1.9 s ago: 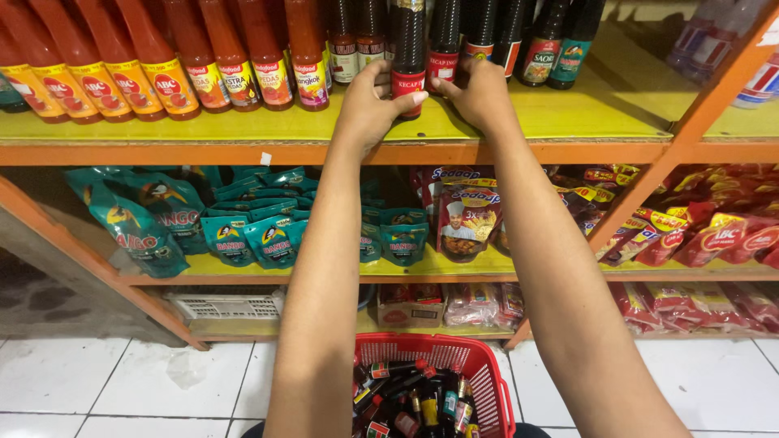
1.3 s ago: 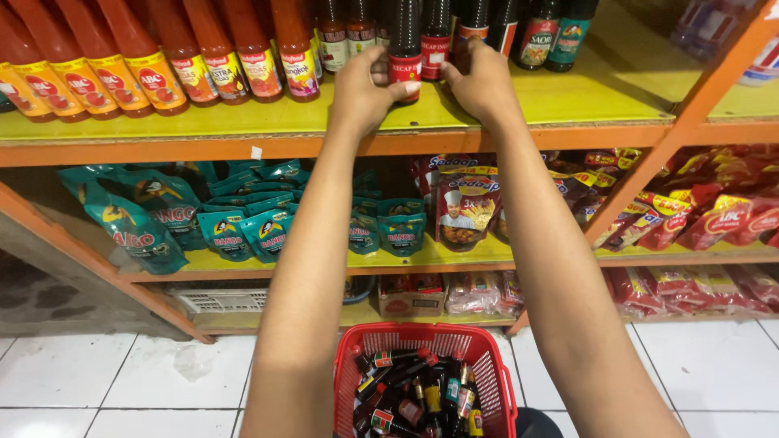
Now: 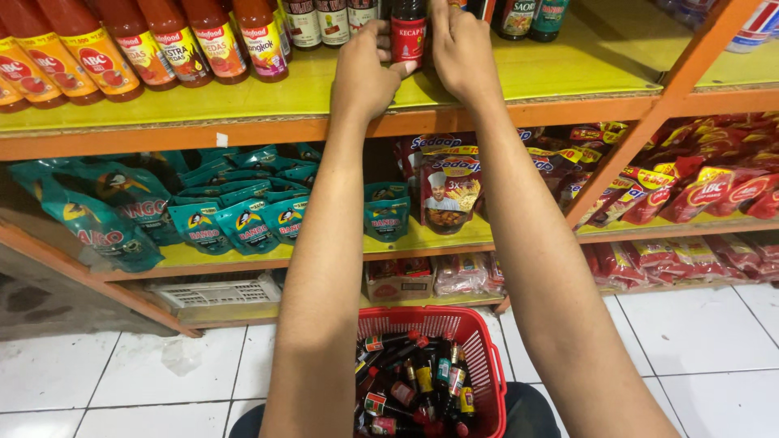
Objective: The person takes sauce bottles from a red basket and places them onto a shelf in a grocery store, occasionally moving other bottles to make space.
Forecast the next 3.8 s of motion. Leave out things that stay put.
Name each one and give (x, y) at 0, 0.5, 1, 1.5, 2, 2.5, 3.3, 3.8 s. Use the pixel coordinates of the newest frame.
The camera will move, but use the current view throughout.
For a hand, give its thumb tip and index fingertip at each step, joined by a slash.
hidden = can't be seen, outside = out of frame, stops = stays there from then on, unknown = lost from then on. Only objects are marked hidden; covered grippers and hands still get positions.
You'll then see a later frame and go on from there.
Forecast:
left hand: (413, 66)/(392, 26) (414, 67)/(404, 39) (416, 68)/(401, 44) (408, 35)/(383, 4) (428, 341)/(429, 310) (428, 381)/(416, 352) (411, 380)/(405, 352) (405, 373)/(396, 347)
right hand: outside/(438, 21) outside/(435, 37) outside/(438, 36) (445, 27)/(447, 35) (465, 326)/(468, 302) (451, 385)/(459, 357) (454, 381)/(446, 369) (420, 354)/(418, 333)

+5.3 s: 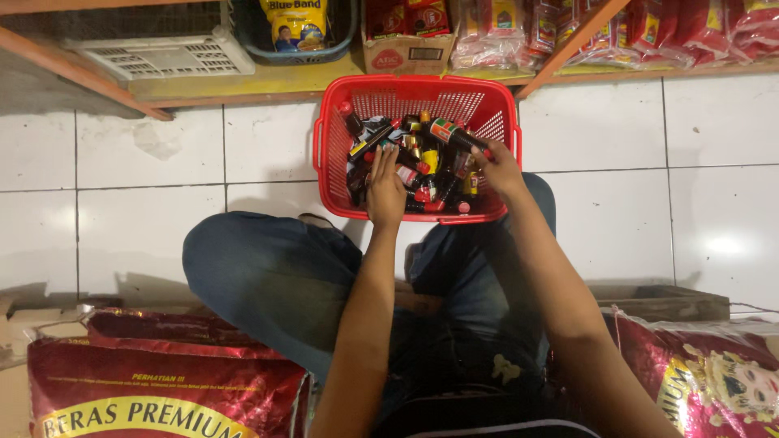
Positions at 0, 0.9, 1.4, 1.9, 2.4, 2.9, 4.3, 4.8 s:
Saori sauce bottle with red cap: hidden hidden hidden (373, 174) (398, 147) (347, 106) (346, 108) (372, 121)
dark sauce bottle with green label and red spout: hidden hidden hidden hidden hidden (375, 181) (375, 181) (401, 166)
left hand: (392, 174)/(395, 146) (397, 168)/(397, 141) (399, 169)/(392, 143) (383, 155)/(372, 146) (402, 133)/(403, 124) (358, 97)/(352, 78) (359, 95)/(358, 90) (394, 130)/(392, 117)
right hand: (473, 151)/(474, 145) (443, 181)/(460, 136) (463, 178)/(471, 154) (477, 171)/(483, 160) (456, 149)/(434, 152) (439, 153)/(435, 145) (390, 202)/(383, 174) (411, 168)/(411, 144)

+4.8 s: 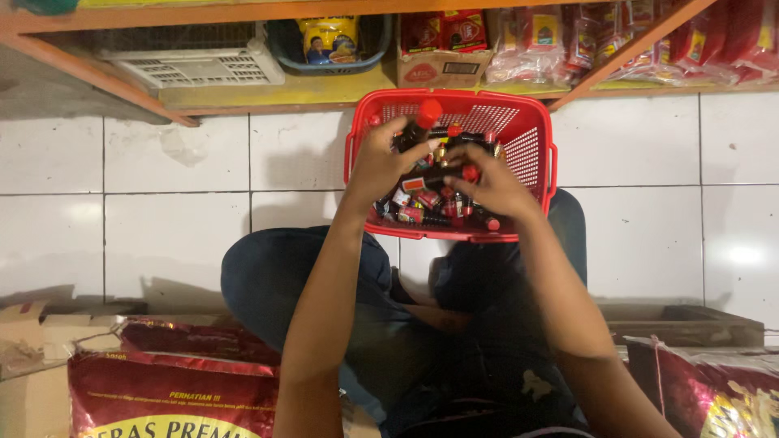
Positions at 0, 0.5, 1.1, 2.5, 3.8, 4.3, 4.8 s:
Saori sauce bottle with red cap: (411, 136) (413, 140) (377, 132) (369, 109) hidden hidden hidden
dark sauce bottle with green label and red spout: (436, 180) (437, 141) (404, 118) (453, 88) hidden hidden hidden
Saori sauce bottle with red cap: (422, 217) (422, 217) (421, 216) (731, 87) hidden hidden hidden
left hand: (434, 145)/(431, 131) (443, 148)/(429, 131) (404, 118)/(393, 99) (448, 42)/outside unknown
right hand: (447, 182)/(447, 158) (430, 122)/(450, 112) (437, 227)/(439, 211) outside unknown

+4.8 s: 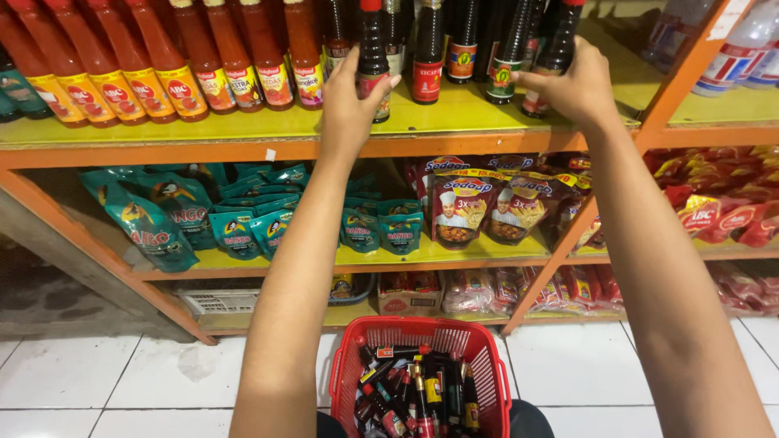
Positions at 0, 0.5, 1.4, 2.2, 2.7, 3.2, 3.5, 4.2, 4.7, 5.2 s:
Saori sauce bottle with red cap: (374, 68) (360, 70) (397, 72) (475, 75) (471, 75) (475, 74) (473, 77) (530, 73) (543, 63) (542, 60)
Saori sauce bottle with red cap: (551, 63) (465, 72) (557, 60) (536, 57) (532, 58) (528, 55) (530, 57) (528, 52) stops
left hand: (397, 77)/(370, 44) (376, 75)/(362, 68) (414, 92)/(393, 72) (495, 92)/(468, 76) (491, 89)/(464, 72) (493, 90)/(467, 75) (492, 91)/(467, 77) (539, 104)/(513, 68) (499, 93)/(477, 64) (502, 106)/(482, 62)
right hand: (516, 78)/(533, 62) (443, 95)/(466, 72) (531, 89)/(549, 75) (516, 96)/(545, 69) (518, 94)/(530, 72) (517, 88)/(535, 83) (516, 87)/(538, 83) (543, 66)/(539, 60) (527, 77)/(553, 54) (526, 81)/(543, 70)

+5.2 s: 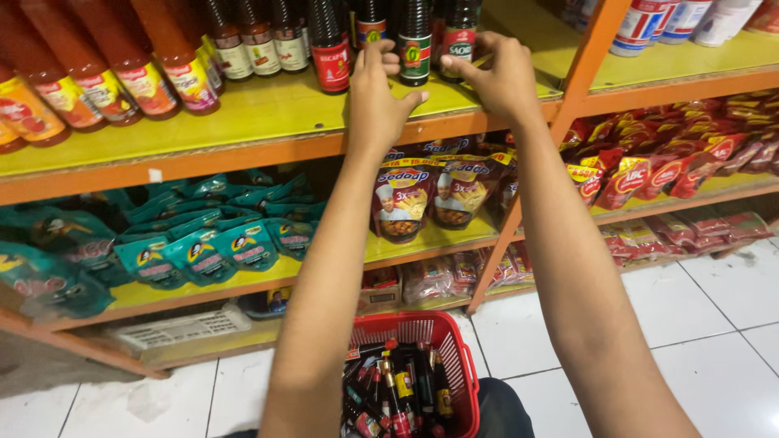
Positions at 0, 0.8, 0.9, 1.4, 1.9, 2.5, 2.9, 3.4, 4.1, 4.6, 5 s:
dark sauce bottle with teal label: hidden hidden hidden hidden hidden hidden hidden hidden (369, 393) (365, 383) (377, 357)
dark sauce bottle with teal label: hidden (424, 377) (424, 377) (424, 377) (424, 377) (424, 377) (424, 377) (424, 377) (424, 377) (415, 379) (444, 321)
left hand: (422, 94)/(391, 46) (330, 100)/(310, 72) (330, 102)/(311, 72) (325, 84)/(313, 67) (376, 307)/(373, 280) (383, 398)/(377, 368) (390, 404)/(382, 369) (362, 396)/(359, 367) (380, 392)/(361, 377) (374, 389)/(354, 377) (391, 355)/(376, 355)
right hand: (445, 63)/(462, 48) (397, 71)/(426, 63) (397, 71)/(425, 66) (404, 55)/(422, 55) (411, 289)/(410, 261) (434, 393)/(441, 366) (432, 392)/(434, 362) (387, 404)/(387, 385) (393, 373)/(397, 364) (409, 388)/(410, 377) (441, 333)/(437, 321)

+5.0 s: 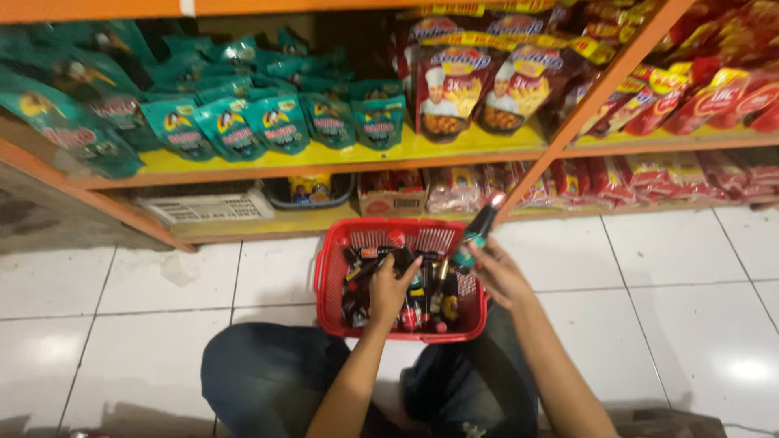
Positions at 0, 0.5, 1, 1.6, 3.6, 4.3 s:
dark sauce bottle with teal label: (404, 263) outside outside outside hidden hidden
dark sauce bottle with teal label: (475, 237) outside outside outside hidden hidden
left hand: (419, 262)/(403, 262) outside outside outside (458, 130)/(455, 107) (367, 298)/(353, 264)
right hand: (473, 247)/(468, 236) outside outside outside unknown

